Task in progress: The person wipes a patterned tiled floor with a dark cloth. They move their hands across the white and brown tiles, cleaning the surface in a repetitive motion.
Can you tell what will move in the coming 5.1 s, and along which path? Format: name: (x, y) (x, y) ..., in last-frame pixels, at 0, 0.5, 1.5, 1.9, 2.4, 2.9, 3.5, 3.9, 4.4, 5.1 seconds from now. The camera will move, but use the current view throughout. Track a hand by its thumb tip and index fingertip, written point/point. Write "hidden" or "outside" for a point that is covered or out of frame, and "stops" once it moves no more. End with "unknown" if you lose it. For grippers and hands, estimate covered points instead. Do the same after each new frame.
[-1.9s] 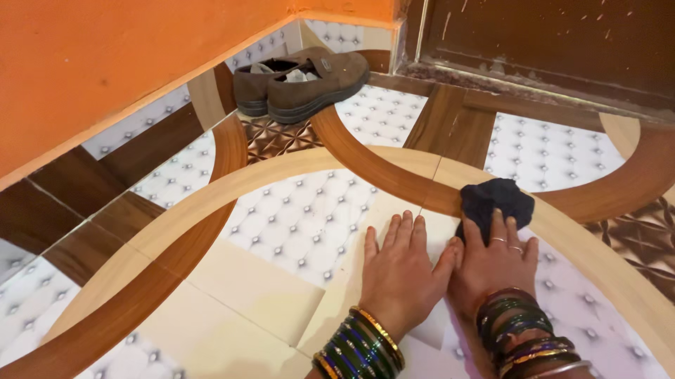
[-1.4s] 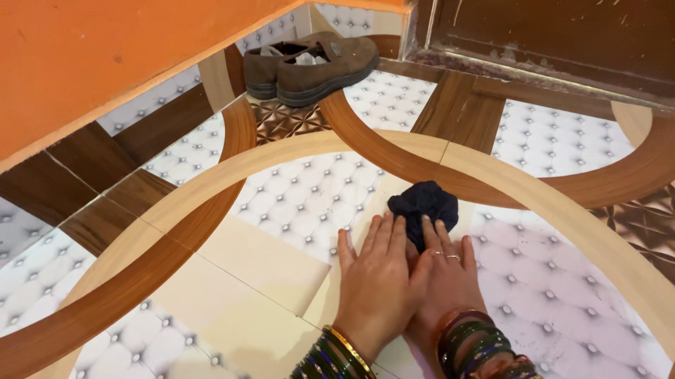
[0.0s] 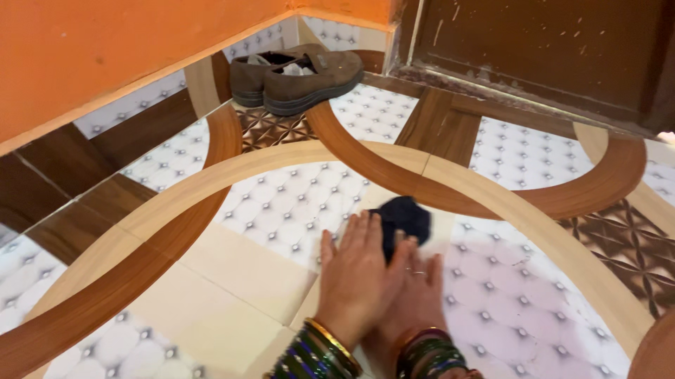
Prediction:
dark cloth: (402, 220) (414, 211) (358, 136) (353, 131) (367, 111) (337, 103) (302, 112) (348, 84) (323, 98) (251, 136)
left hand: (405, 241)/(369, 215) (402, 241)/(370, 210) (375, 151)/(350, 141) (375, 146)/(348, 137) (360, 140)/(334, 130) (341, 132)/(316, 125) (328, 120)/(305, 114) (333, 123)/(309, 115) (322, 119)/(298, 114) (281, 134)/(256, 136)
right hand: (350, 304)/(375, 237) (397, 266)/(404, 227) (349, 204)/(347, 157) (351, 191)/(346, 150) (364, 139)/(362, 123) (334, 143)/(331, 122) (315, 159)/(302, 128) (350, 110)/(343, 96) (323, 136)/(318, 115) (262, 191)/(249, 159)

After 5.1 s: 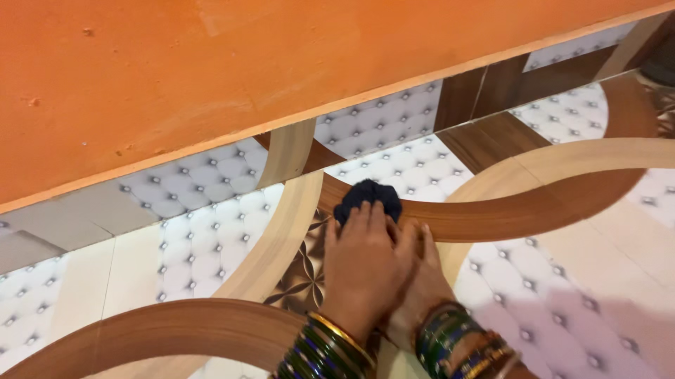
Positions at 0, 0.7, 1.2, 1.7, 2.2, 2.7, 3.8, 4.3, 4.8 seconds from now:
dark cloth: (368, 201) (601, 234) (618, 306) (555, 355) outside outside outside outside outside
left hand: (413, 224)/(374, 204) (574, 291)/(514, 237) (571, 333)/(507, 264) outside/(491, 337) outside outside outside outside outside
right hand: (356, 294)/(355, 233) (581, 297)/(580, 247) (520, 365)/(565, 300) outside/(514, 365) outside outside outside outside outside

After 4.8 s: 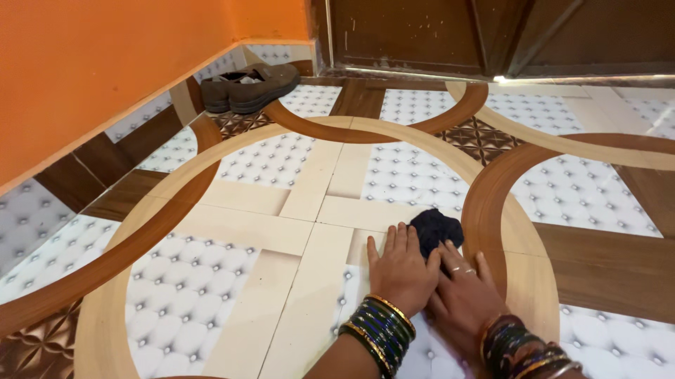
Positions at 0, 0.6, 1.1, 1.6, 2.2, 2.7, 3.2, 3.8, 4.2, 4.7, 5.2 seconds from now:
dark cloth: (436, 230) (587, 263) (415, 244) (499, 217) (636, 249) (629, 258) (534, 231) outside outside outside (626, 283)
left hand: (437, 252)/(406, 227) (523, 295)/(485, 255) (438, 267)/(407, 242) (508, 245)/(477, 217) (580, 273)/(546, 237) (596, 276)/(560, 244) (559, 263)/(522, 231) (660, 276)/(615, 237) outside/(637, 264) outside/(632, 265) (625, 324)/(581, 283)
right hand: (426, 302)/(420, 261) (551, 287)/(567, 262) (388, 322)/(395, 267) (467, 272)/(482, 229) (591, 274)/(610, 254) (559, 287)/(594, 255) (506, 287)/(514, 244) (647, 287)/(660, 269) outside (621, 324)/(669, 299) (570, 337)/(591, 291)

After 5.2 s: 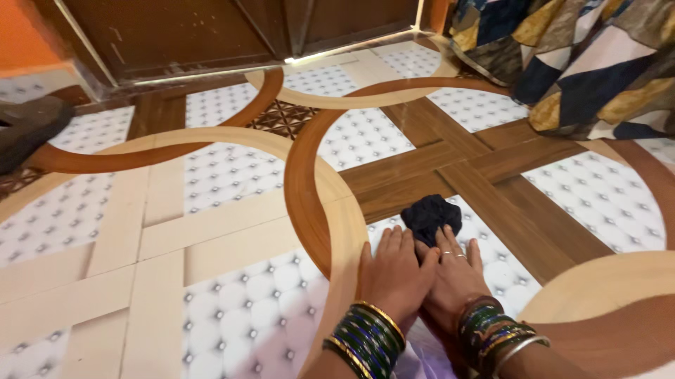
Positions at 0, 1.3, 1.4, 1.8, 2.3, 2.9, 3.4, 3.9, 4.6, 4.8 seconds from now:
dark cloth: (431, 217) (481, 211) (506, 209) (594, 212) (600, 237) (606, 246) outside (552, 256) (598, 258) (603, 238)
left hand: (435, 253)/(404, 230) (493, 230)/(461, 205) (508, 233)/(476, 205) (547, 245)/(515, 214) (550, 250)/(518, 218) (615, 263)/(577, 224) (642, 293)/(601, 252) (540, 287)/(508, 248) (622, 301)/(582, 253) (615, 287)/(571, 242)
right hand: (408, 281)/(414, 233) (462, 264)/(468, 228) (487, 254)/(493, 221) (572, 242)/(575, 218) (548, 258)/(571, 237) (596, 313)/(588, 275) (673, 295)/outside (510, 312)/(525, 259) (597, 330)/(587, 286) (609, 298)/(597, 258)

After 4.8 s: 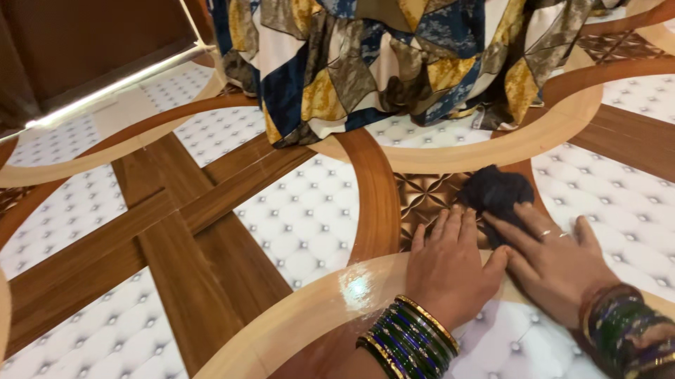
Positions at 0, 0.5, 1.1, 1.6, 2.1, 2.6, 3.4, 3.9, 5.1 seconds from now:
dark cloth: (497, 194) (561, 200) (496, 235) (435, 234) (428, 215) (500, 205) (582, 188) (504, 162) (431, 207)
left hand: (505, 250)/(464, 208) (539, 252)/(499, 217) (507, 277)/(475, 237) (446, 276)/(421, 240) (461, 267)/(426, 230) (517, 252)/(476, 215) (547, 251)/(503, 210) (527, 215)/(483, 180) (475, 237)/(432, 203)
right hand: (511, 255)/(496, 214) (529, 247)/(537, 210) (442, 318)/(478, 247) (398, 324)/(419, 260) (425, 300)/(425, 238) (496, 270)/(496, 229) (571, 254)/(557, 233) (510, 224)/(498, 197) (418, 299)/(424, 239)

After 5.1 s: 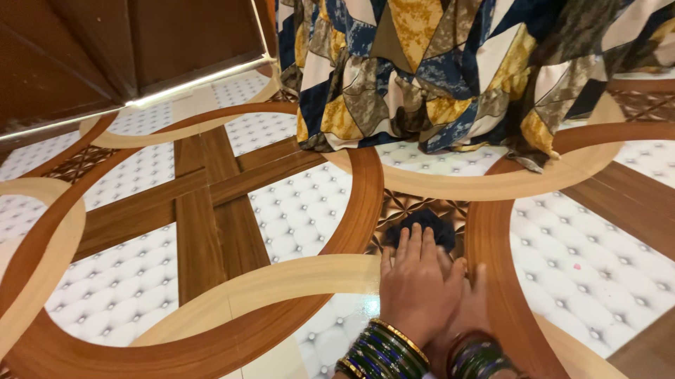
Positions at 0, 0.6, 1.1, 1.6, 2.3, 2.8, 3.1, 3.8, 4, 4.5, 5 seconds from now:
dark cloth: (422, 231) (524, 227) (443, 236) (356, 240) (369, 213) (268, 224) (266, 238) (350, 254) (318, 285) (449, 316) (526, 276)
left hand: (460, 260)/(422, 227) (485, 257)/(446, 222) (415, 264)/(386, 237) (359, 281)/(330, 254) (338, 252)/(308, 230) (277, 246)/(248, 231) (285, 255)/(256, 239) (339, 280)/(309, 254) (336, 297)/(305, 268) outside/(389, 326) outside/(423, 328)
right hand: (408, 319)/(415, 261) (495, 263)/(508, 240) (411, 292)/(423, 244) (350, 316)/(349, 266) (341, 266)/(353, 223) (262, 289)/(255, 243) (270, 310)/(263, 261) (328, 336)/(332, 277) outside/(304, 332) outside/(440, 339) (508, 322)/(513, 282)

